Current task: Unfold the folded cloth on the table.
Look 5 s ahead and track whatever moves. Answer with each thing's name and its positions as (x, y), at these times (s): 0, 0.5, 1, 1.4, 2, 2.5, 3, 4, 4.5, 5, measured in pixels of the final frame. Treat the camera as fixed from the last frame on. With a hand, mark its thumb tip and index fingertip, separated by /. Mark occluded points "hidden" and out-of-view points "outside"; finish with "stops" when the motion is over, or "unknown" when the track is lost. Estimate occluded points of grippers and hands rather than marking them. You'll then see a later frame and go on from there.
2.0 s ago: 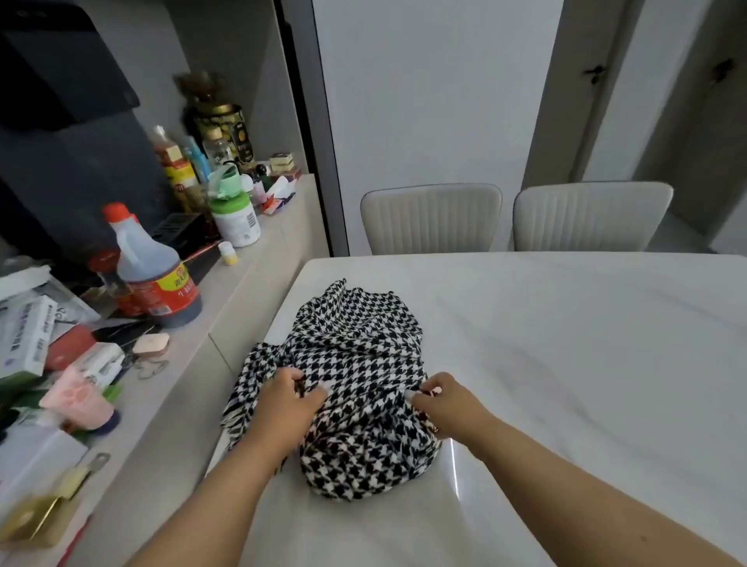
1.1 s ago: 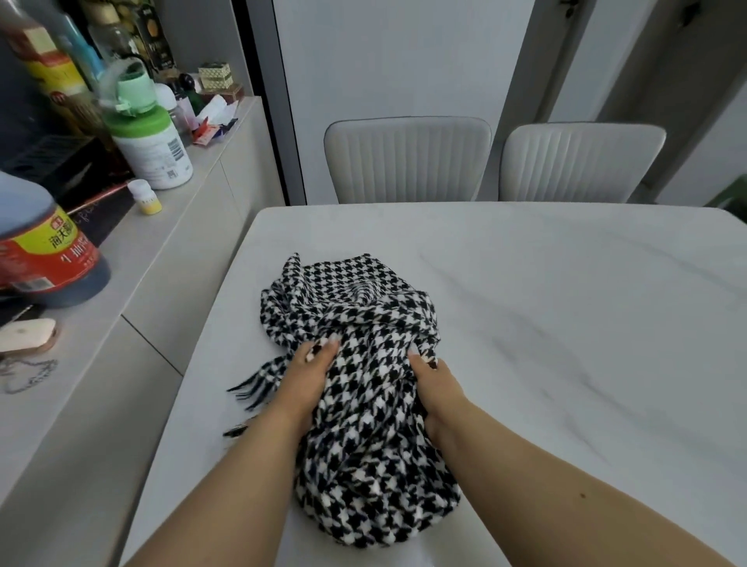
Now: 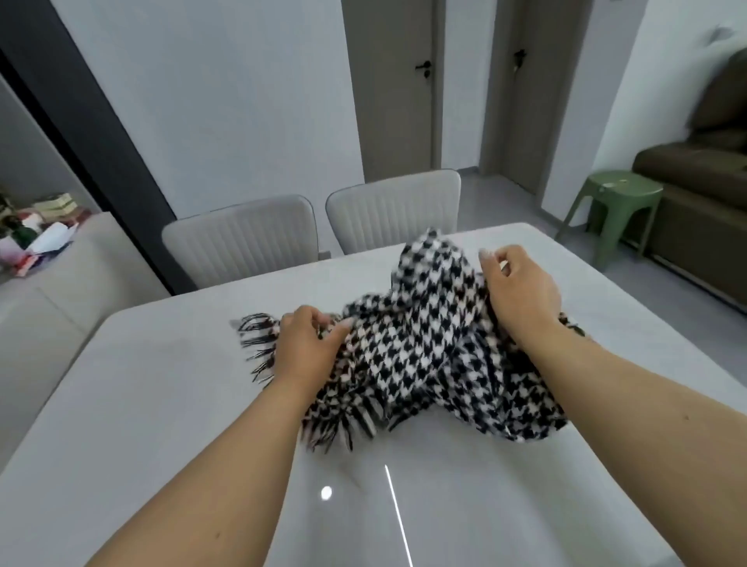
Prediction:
black and white houndstooth cloth: (423, 345) (405, 383) (418, 366) (380, 379) (372, 370) (320, 371) (303, 411) (254, 462) (254, 473) (196, 453)
left hand: (348, 315)/(329, 325) (373, 382)/(348, 370) (304, 402)/(287, 404) (224, 402)/(204, 415) (201, 442)/(198, 448) (108, 525)/(105, 546) (133, 435)/(118, 441) outside/(32, 554) (38, 565)/outside outside
right hand: (483, 247)/(492, 265) (416, 369)/(430, 339) (482, 285)/(485, 304) (417, 316)/(435, 304) (302, 464)/(319, 460) (243, 408)/(265, 395) (164, 564)/outside (182, 413)/(190, 422) (206, 430)/(227, 427) (143, 387)/(157, 360)

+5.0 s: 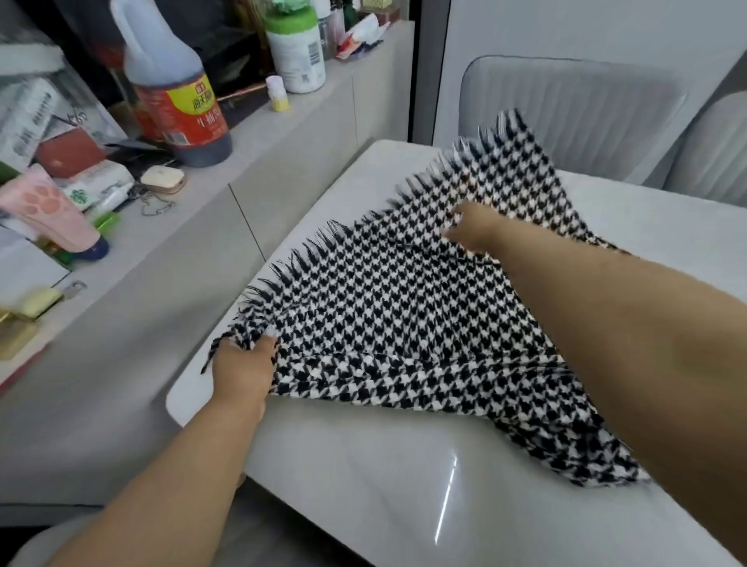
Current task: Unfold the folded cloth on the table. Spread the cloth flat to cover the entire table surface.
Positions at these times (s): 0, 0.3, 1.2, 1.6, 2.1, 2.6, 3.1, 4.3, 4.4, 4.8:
black and white houndstooth cloth: (473, 333) (455, 344) (464, 344) (436, 319) (449, 332) (536, 298) (552, 341) stops
left hand: (268, 329)/(233, 337) (250, 352)/(232, 366) (329, 314)/(306, 297) (284, 312)/(271, 308) (289, 330)/(268, 305) (360, 373)/(347, 376) (436, 436)/(442, 409) outside outside unknown
right hand: (441, 232)/(454, 208) (415, 289)/(449, 260) (466, 241)/(478, 242) (379, 202)/(377, 174) (379, 275)/(392, 252) (544, 350)/(533, 336) (608, 459)/(609, 463) outside outside unknown

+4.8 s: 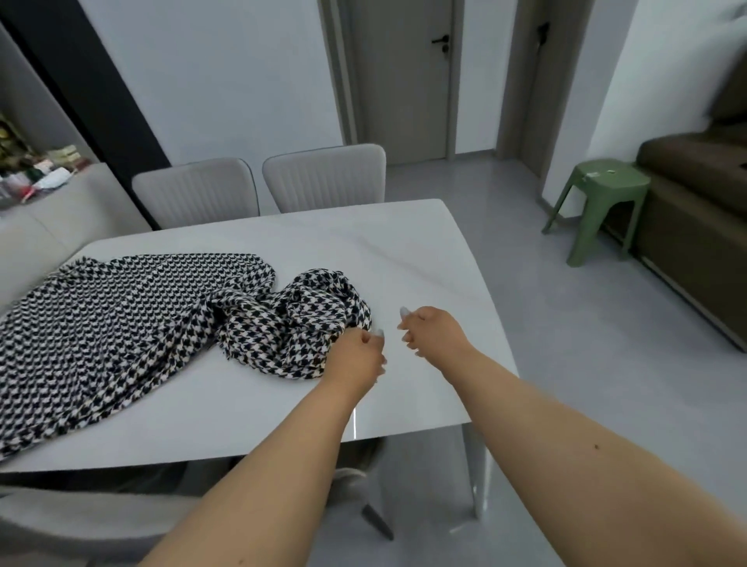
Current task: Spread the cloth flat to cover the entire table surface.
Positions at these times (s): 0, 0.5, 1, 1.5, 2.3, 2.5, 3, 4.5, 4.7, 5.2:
black and white houndstooth cloth: (175, 313) (175, 313) (175, 313) (186, 325) (234, 355) (233, 361) (250, 358) (272, 327) (272, 324) (275, 321)
left hand: (378, 329)/(381, 347) (430, 264)/(441, 279) (358, 309)/(316, 303) (337, 260)/(339, 268) (346, 337)/(362, 353) (326, 300)/(323, 324) (312, 363)/(316, 388) (342, 382)/(342, 404) (322, 320)/(308, 335) (343, 366)/(372, 371)
right hand: (400, 308)/(400, 330) (452, 242)/(452, 261) (405, 259)/(416, 269) (350, 243)/(363, 247) (321, 235)/(340, 248) (310, 267)/(307, 275) (314, 259)/(315, 261) (343, 235)/(340, 233) (332, 259)/(310, 247) (331, 262)/(320, 260)

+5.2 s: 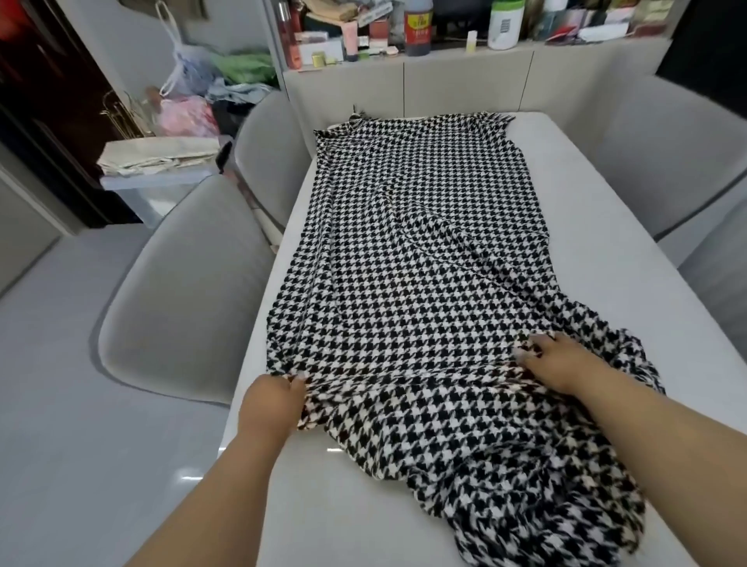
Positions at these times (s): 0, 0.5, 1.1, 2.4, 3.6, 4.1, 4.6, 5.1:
black and white houndstooth cloth: (420, 298) (413, 299) (401, 293) (452, 249) (444, 298) (444, 298) (445, 303) (468, 339)
left hand: (293, 369)/(289, 409) (254, 410)/(260, 396) (217, 381)/(220, 381) (536, 336)/(524, 310) (484, 464)/(468, 485) outside outside outside
right hand: (516, 349)/(536, 336) (500, 366)/(520, 340) (450, 372)/(475, 348) (575, 229)/(590, 213) (584, 463)/(587, 477) (616, 531)/(637, 522) (605, 530)/(633, 516) outside

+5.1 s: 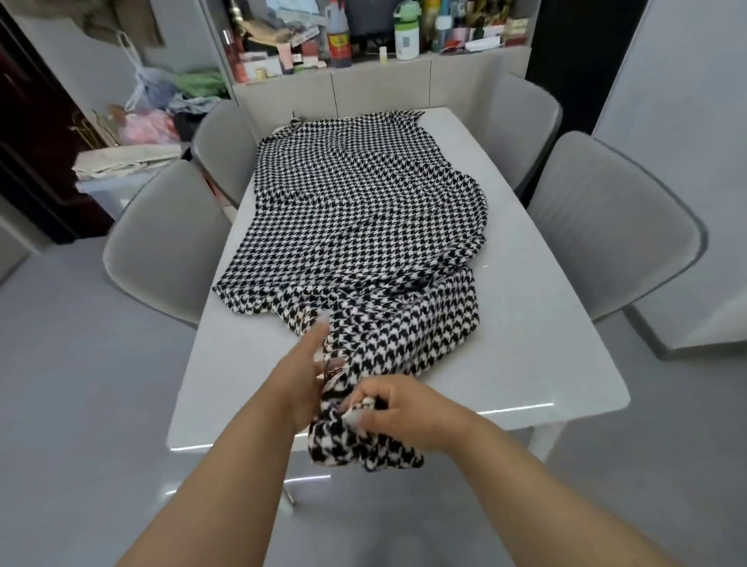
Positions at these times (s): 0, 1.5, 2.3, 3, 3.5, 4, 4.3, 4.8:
black and white houndstooth cloth: (362, 246) (357, 261) (362, 285) (365, 276) (363, 277) (369, 277) (372, 281) (380, 273)
left hand: (336, 314)/(338, 322) (292, 396)/(314, 413) (219, 470)/(223, 484) (242, 398)/(230, 414) (229, 401)/(200, 393) (348, 406)/(340, 375) (349, 406)/(340, 374) (237, 426)/(215, 410)
right hand: (341, 417)/(343, 417) (301, 472)/(300, 472) (504, 368)/(507, 376) (465, 356)/(456, 361) (482, 351)/(479, 351) (567, 338)/(584, 338) (546, 353)/(572, 347) (400, 391)/(419, 362)

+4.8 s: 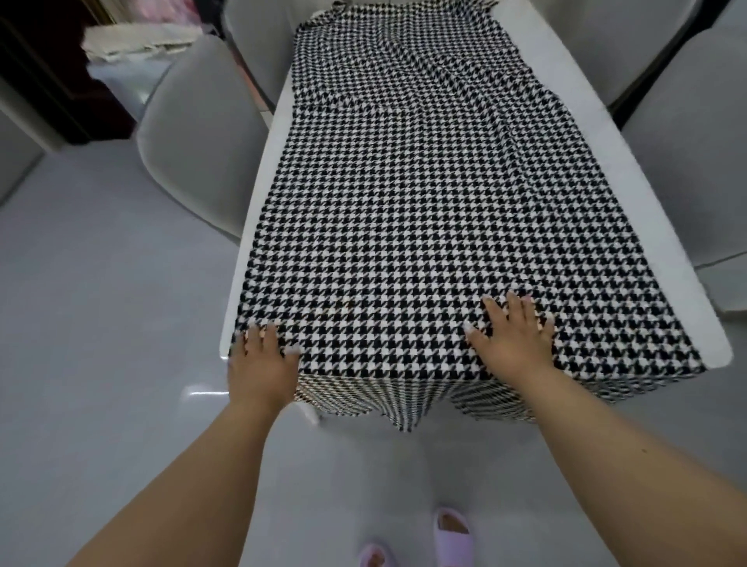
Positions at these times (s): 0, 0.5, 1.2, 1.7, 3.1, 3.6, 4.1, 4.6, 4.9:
black and white houndstooth cloth: (432, 199) (432, 196) (388, 191) (388, 191) (388, 191) (388, 191) (388, 191) (387, 175) (395, 172)
left hand: (291, 343)/(266, 325) (354, 333)/(337, 308) (580, 284)/(559, 286) outside (714, 39)/(695, 54) (594, 1)/(574, 13) (538, 10)/(528, 21) (514, 49)/(512, 47) (516, 29)/(509, 41)
right hand: (469, 324)/(488, 295) (444, 319)/(471, 288) (681, 229)/(677, 209) outside outside outside outside (494, 8)/(478, 11) outside

